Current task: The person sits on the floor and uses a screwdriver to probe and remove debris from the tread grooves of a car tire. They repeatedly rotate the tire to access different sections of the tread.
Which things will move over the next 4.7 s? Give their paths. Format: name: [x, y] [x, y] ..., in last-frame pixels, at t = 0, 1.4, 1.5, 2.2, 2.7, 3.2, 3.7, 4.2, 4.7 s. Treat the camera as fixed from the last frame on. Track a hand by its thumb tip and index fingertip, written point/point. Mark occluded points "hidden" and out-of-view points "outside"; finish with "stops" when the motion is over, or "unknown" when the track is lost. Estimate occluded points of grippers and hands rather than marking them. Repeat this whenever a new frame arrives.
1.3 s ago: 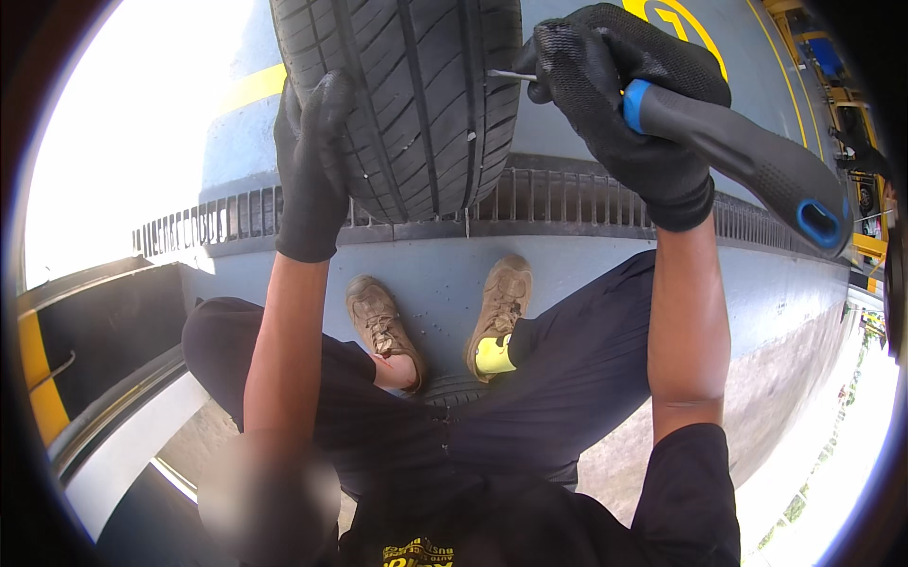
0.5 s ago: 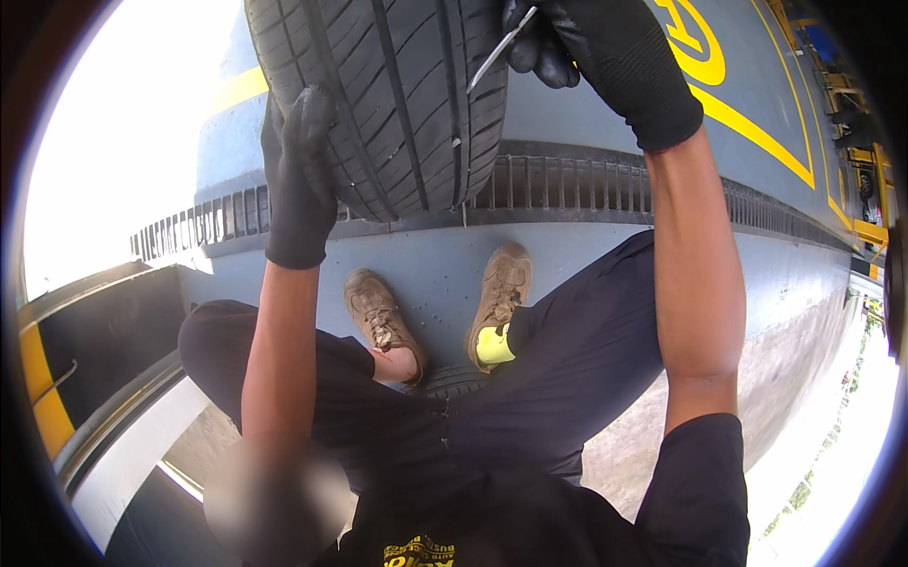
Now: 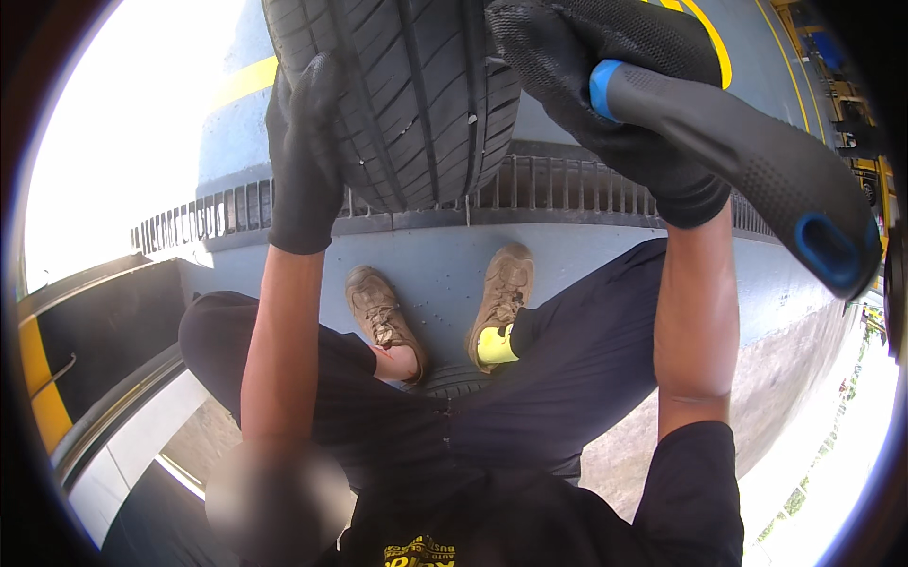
black car tire on steel wheel: [400, 85] [384, 25] [383, 27] [389, 29] [396, 37] [393, 41] stops
screwdriver with black and blue handle: [617, 92] [666, 9] [667, 18] [649, 137] [672, 122] [657, 125] [684, 70] [674, 99] [636, 139]
left hand: [337, 92]/[337, 62] [317, 68]/[319, 45] [318, 64]/[324, 42] [318, 62]/[329, 43] [329, 65]/[329, 40] [320, 66]/[325, 39] [331, 65]/[331, 42] [334, 65]/[332, 43] [339, 78]/[325, 46]
right hand: [533, 18]/[525, 18] outside/[576, 8] outside/[583, 7] [551, 23]/[538, 47] [589, 9]/[552, 46] [569, 12]/[540, 43] outside/[550, 38] outside/[552, 47] [550, 11]/[534, 49]

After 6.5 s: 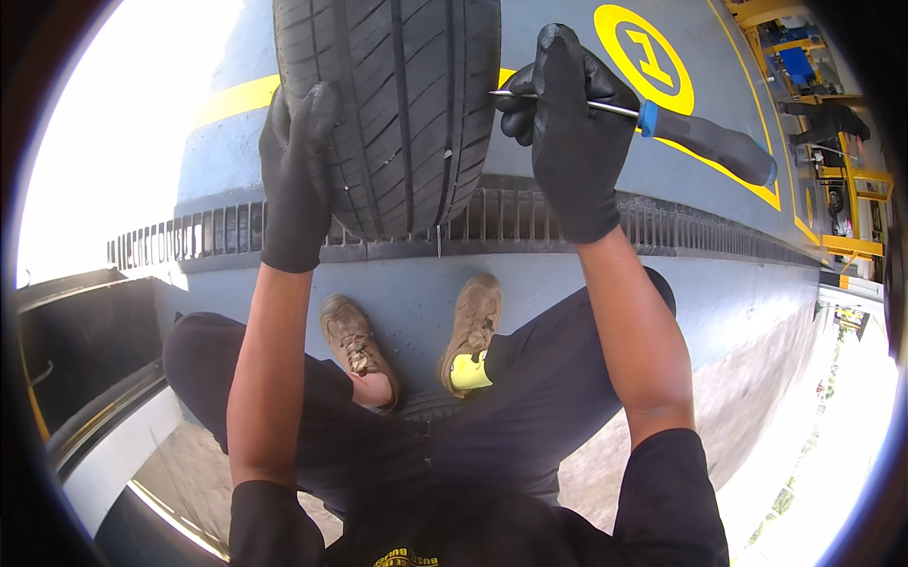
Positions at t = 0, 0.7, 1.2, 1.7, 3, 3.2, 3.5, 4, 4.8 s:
black car tire on steel wheel: [390, 102] [391, 104] [396, 106] [399, 114] [419, 207] [419, 207] [419, 207] [419, 207] [391, 57]
screwdriver with black and blue handle: [645, 118] [656, 117] [622, 112] [623, 130] hidden hidden hidden hidden [511, 156]
left hand: [331, 98]/[332, 79] [328, 101]/[334, 79] [333, 100]/[329, 77] [338, 99]/[335, 74] [474, 81]/[486, 16] [459, 69]/[461, 12] [458, 82]/[472, 12] [441, 98]/[464, 45] [312, 127]/[299, 90]
right hand: [551, 46]/[523, 79] [581, 47]/[542, 66] [499, 64]/[487, 78] [470, 84]/[491, 118] outside outside outside outside [477, 67]/[475, 61]

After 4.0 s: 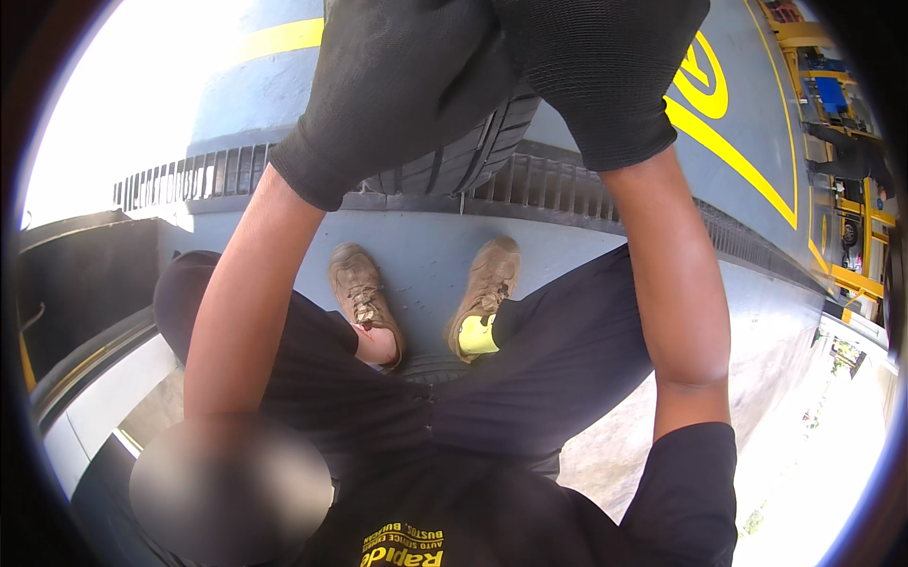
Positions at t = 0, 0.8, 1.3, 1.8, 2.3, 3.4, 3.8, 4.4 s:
black car tire on steel wheel: [461, 159] outside outside [441, 32] [480, 14] [426, 17] [415, 14] outside
screwdriver with black and blue handle: hidden [557, 114] hidden hidden hidden [763, 64] [693, 34] [690, 47]
left hand: [522, 23]/outside [351, 55]/[341, 20] [351, 60]/[381, 51] [348, 88]/[378, 79] [422, 64]/[398, 29] [325, 86]/[349, 30] [318, 89]/[338, 34] [314, 51]/outside
right hand: outside [533, 21]/[531, 16] [507, 29]/[483, 22] [514, 42]/[491, 39] [582, 37]/[583, 41] unknown

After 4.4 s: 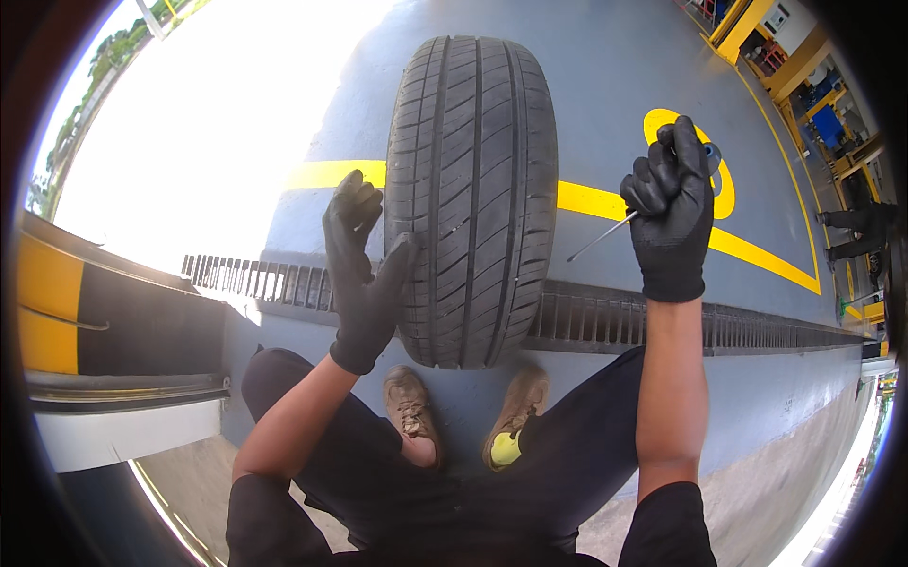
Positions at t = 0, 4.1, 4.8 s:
left hand: [401, 245]/[371, 191] outside [395, 184]/[409, 171]

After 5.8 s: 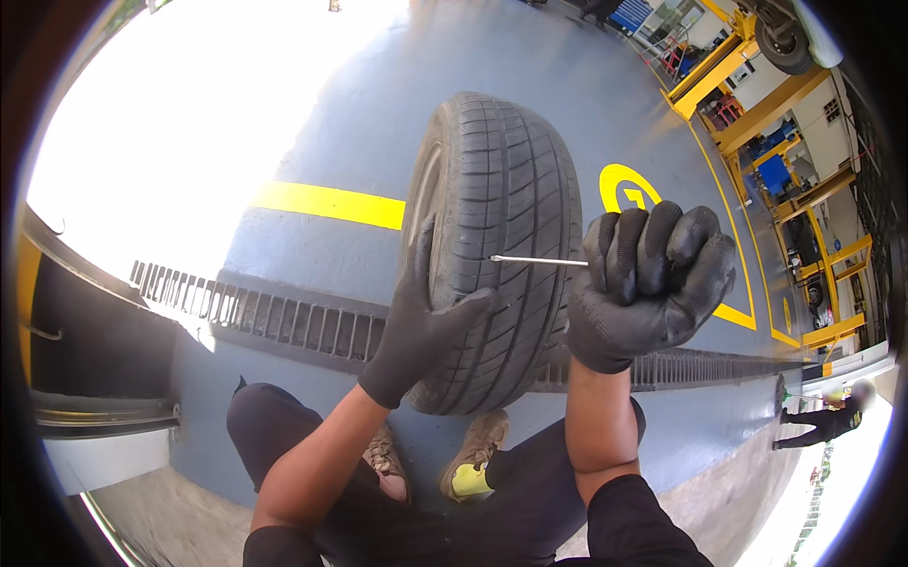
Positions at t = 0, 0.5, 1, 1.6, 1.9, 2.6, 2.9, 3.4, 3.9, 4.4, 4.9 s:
black car tire on steel wheel: [494, 248] [484, 245] [485, 245] [476, 241] [463, 242] [481, 247] [492, 248] [491, 249] [481, 245] [482, 253] [493, 256]
screwdriver with black and blue handle: [575, 264] [542, 258] [559, 274] [571, 290] [544, 234] [589, 274] [595, 289] [570, 297] [550, 300] [561, 265] [576, 297]
left hand: [487, 296]/[438, 224] [494, 297]/[442, 225] [509, 306]/[447, 226] [504, 305]/[442, 225] [490, 298]/[431, 221] [489, 290]/[434, 224] [483, 287]/[434, 229] [474, 281]/[436, 230] [480, 281]/[439, 227] [478, 286]/[436, 235] [477, 279]/[442, 228]
right hand: [720, 242]/[684, 271] [709, 309]/[660, 273] [727, 328]/[674, 275] [625, 320]/[587, 313] [656, 169]/[636, 206] [742, 242]/[707, 282] [725, 249]/[686, 267] [712, 329]/[670, 292] [683, 327]/[664, 304] [670, 174]/[633, 196] [707, 279]/[669, 269]

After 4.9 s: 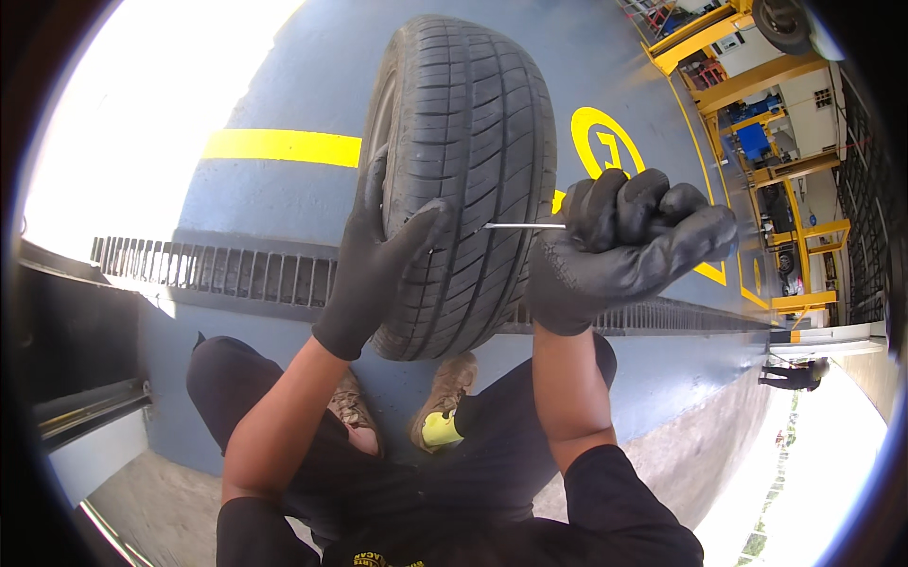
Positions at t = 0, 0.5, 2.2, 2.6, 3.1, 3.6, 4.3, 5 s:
black car tire on steel wheel: [458, 184] [452, 182] [430, 188] [396, 199] [398, 211] [400, 211] [405, 188] [380, 187]
screwdriver with black and blue handle: [559, 227] [535, 182] [578, 198] [467, 286] [463, 309] [469, 291] stops
short thin metal pick tool: hidden hidden hidden [435, 311] [435, 311] [484, 308] [660, 292] [645, 265]
left hand: [440, 209]/[402, 156] [424, 206]/[391, 161] [369, 214]/[366, 169] [333, 175]/[316, 160] [320, 171]/[318, 176] [334, 204]/[333, 178] [319, 174]/[329, 155] [276, 182]/[279, 163]
right hand: [710, 219]/[664, 204] [642, 99]/[605, 121] [574, 136]/[558, 156] [456, 251]/[465, 256] [443, 277]/[460, 271] [417, 281]/[420, 260] [612, 149]/[600, 164] [630, 174]/[611, 176]

